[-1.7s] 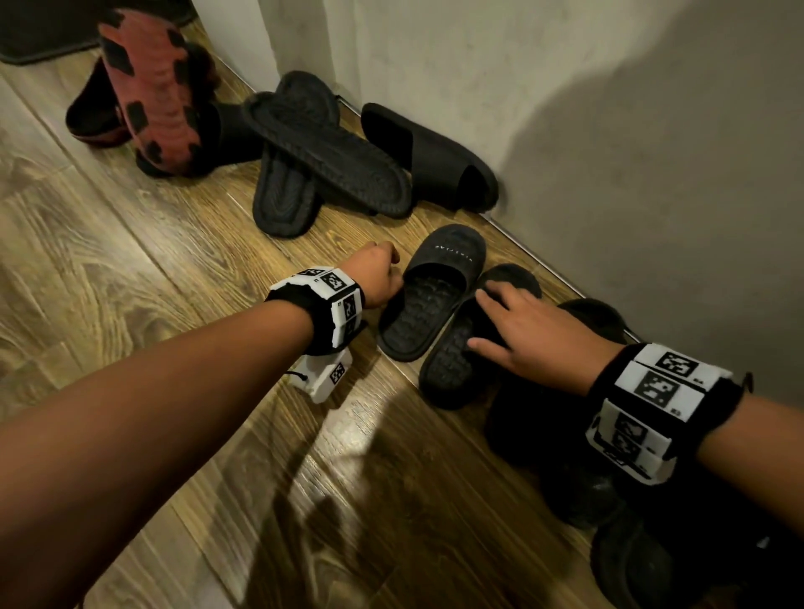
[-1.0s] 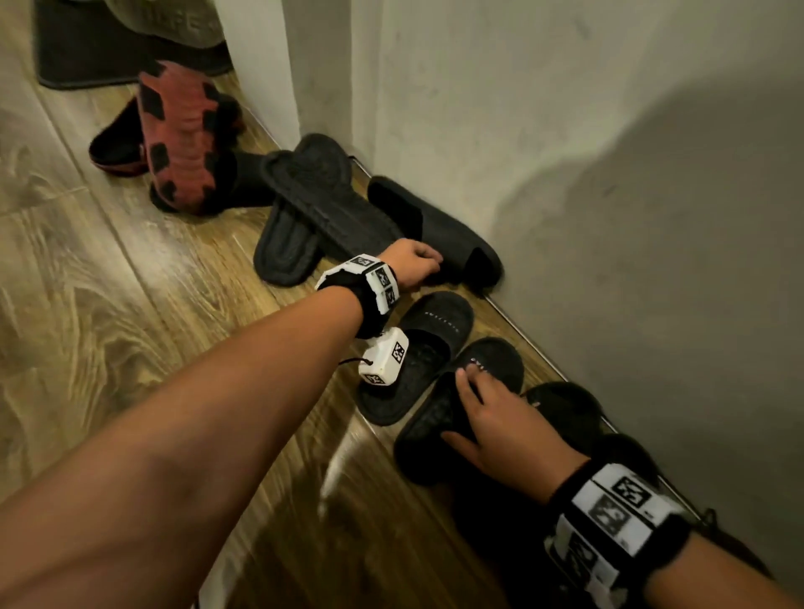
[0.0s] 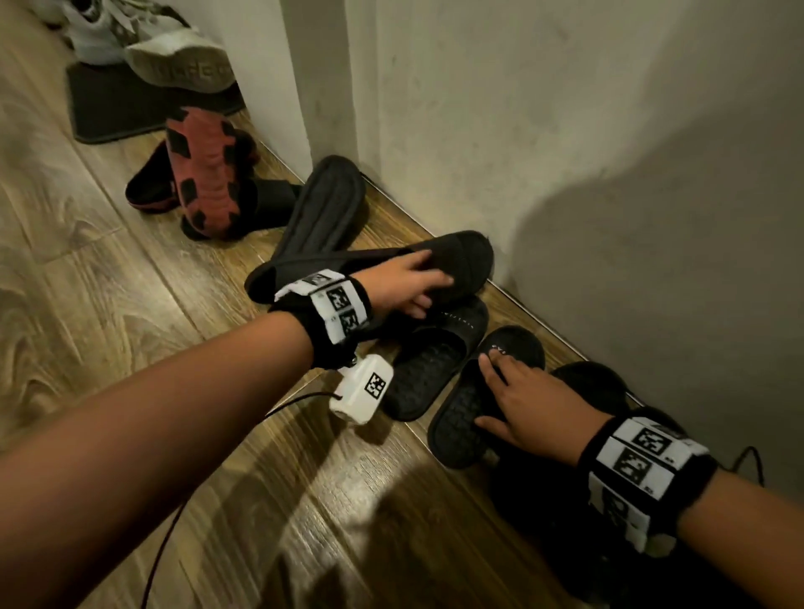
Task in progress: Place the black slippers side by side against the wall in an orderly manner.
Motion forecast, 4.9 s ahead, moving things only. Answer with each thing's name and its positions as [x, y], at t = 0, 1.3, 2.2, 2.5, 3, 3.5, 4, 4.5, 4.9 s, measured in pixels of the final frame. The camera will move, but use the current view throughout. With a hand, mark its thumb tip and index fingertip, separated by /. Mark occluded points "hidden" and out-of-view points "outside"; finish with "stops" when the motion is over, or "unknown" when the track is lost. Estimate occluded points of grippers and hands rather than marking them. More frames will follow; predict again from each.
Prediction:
black slide slipper: [421, 270] [391, 289] [375, 316] stops
black open-toe slide slipper: [295, 274] [295, 274] [275, 283] [284, 282] [295, 244] [238, 312] [241, 299] [231, 390] [231, 390]
left hand: [448, 289]/[439, 266] [422, 324]/[421, 315] [312, 256]/[308, 251] [310, 239]/[302, 235] [260, 250]/[264, 240] [256, 275]/[253, 275] [259, 277]/[245, 276] [283, 268]/[261, 257] [308, 275]/[295, 288]
right hand: [473, 417]/[478, 349] [454, 381]/[464, 330] [444, 394]/[451, 352] [444, 394]/[452, 353] [445, 394]/[451, 354] [411, 409]/[418, 356] [410, 429]/[431, 367] [406, 442]/[431, 369] [407, 443]/[431, 368]

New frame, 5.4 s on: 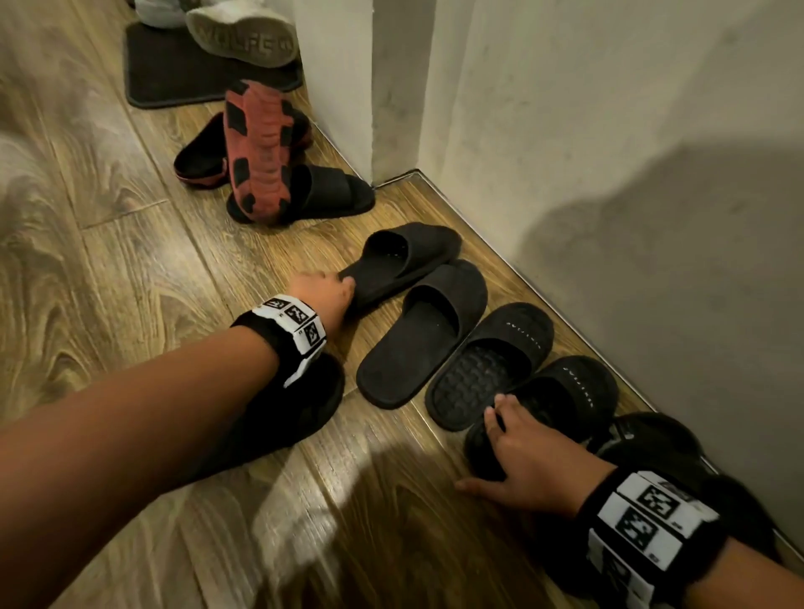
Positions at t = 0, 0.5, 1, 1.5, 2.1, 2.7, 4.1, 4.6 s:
black slide slipper: [422, 333] [422, 333] [440, 314] [438, 306] [427, 311] stops
black open-toe slide slipper: [274, 417] [274, 417] [274, 417] [274, 417] [200, 444] [203, 439] [287, 234] [316, 231]
black slide slipper: [392, 264] [388, 265] [400, 258] [412, 250] [398, 258] stops
left hand: [341, 313]/[341, 289] [394, 325]/[380, 285] [423, 298]/[414, 273] [412, 290]/[406, 263] [253, 399]/[244, 361] [241, 374]/[229, 356] [343, 250]/[326, 240] [339, 241]/[335, 233]
right hand: [458, 486]/[487, 399] [461, 490]/[488, 400] [462, 489]/[490, 401] [461, 488]/[489, 401] [457, 497]/[485, 404] [433, 452]/[477, 432] [422, 468]/[480, 403] [425, 470]/[483, 404]

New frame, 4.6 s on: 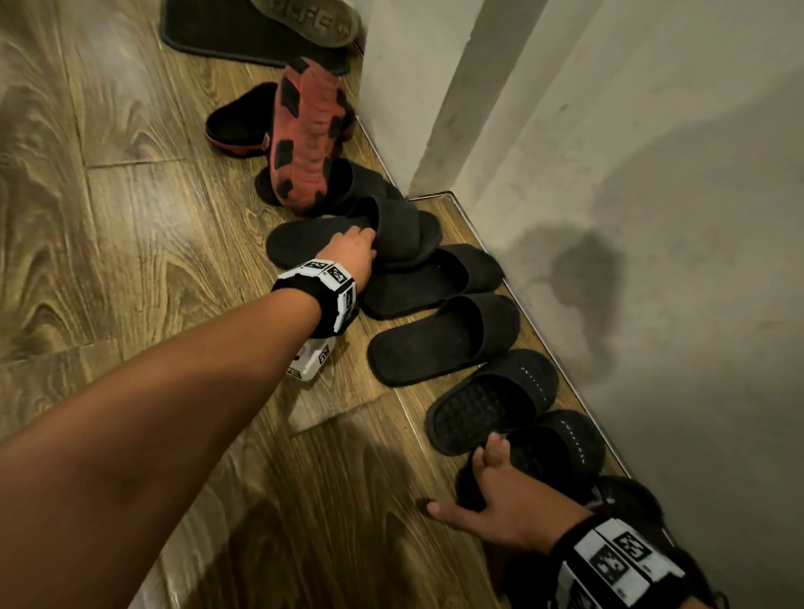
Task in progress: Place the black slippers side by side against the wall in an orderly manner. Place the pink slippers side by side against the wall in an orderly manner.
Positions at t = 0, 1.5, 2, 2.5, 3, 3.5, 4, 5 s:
black open-toe slide slipper: [356, 239] [320, 213] stops
black clog with pink-red sole: [305, 133] [305, 133] [305, 133] [305, 110] [329, 105] [345, 134] [320, 146] [269, 141]
left hand: [371, 251]/[367, 241] [225, 305]/[194, 312] [242, 355]/[193, 301] [239, 356]/[202, 301] [239, 350]/[203, 299] [239, 351]/[199, 298] stops
right hand: [430, 509]/[482, 445] [437, 498]/[477, 444] [347, 285]/[374, 295] [272, 176]/[276, 157] [280, 140]/[277, 112] [342, 113]/[334, 88] [332, 115]/[343, 117] [277, 109]/[290, 112]

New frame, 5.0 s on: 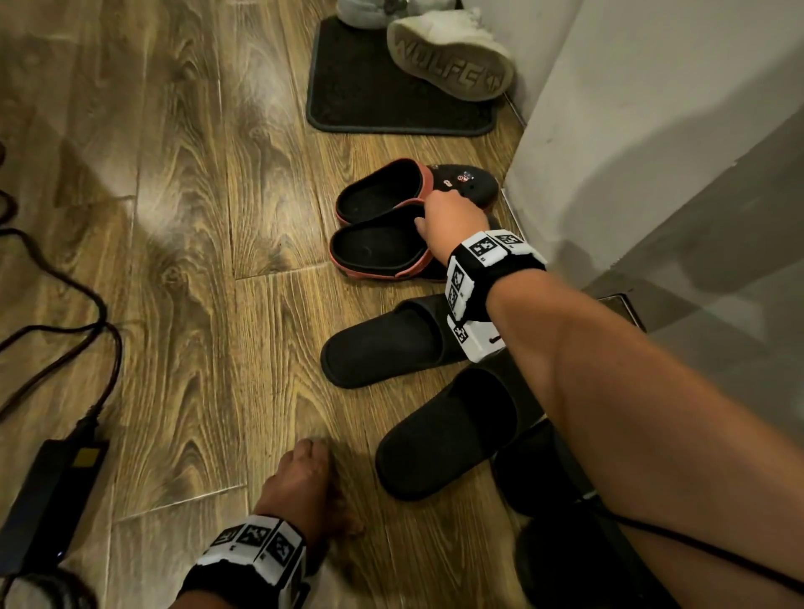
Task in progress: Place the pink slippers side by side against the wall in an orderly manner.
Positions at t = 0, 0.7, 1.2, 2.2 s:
black open-toe slide slipper: [462, 424] [462, 424] [462, 424] [496, 366]
black open-toe slide slipper: [404, 339] [404, 339] [434, 324] [454, 304]
black clog with pink-red sole: [404, 241] [414, 240] [422, 240] [422, 240]
left hand: [360, 516]/[323, 427] [360, 514]/[323, 426] [360, 519]/[324, 434] [359, 524]/[327, 456]
right hand: [420, 219]/[432, 216] [413, 234]/[441, 216] [462, 293]/[487, 306] [519, 326]/[551, 339]

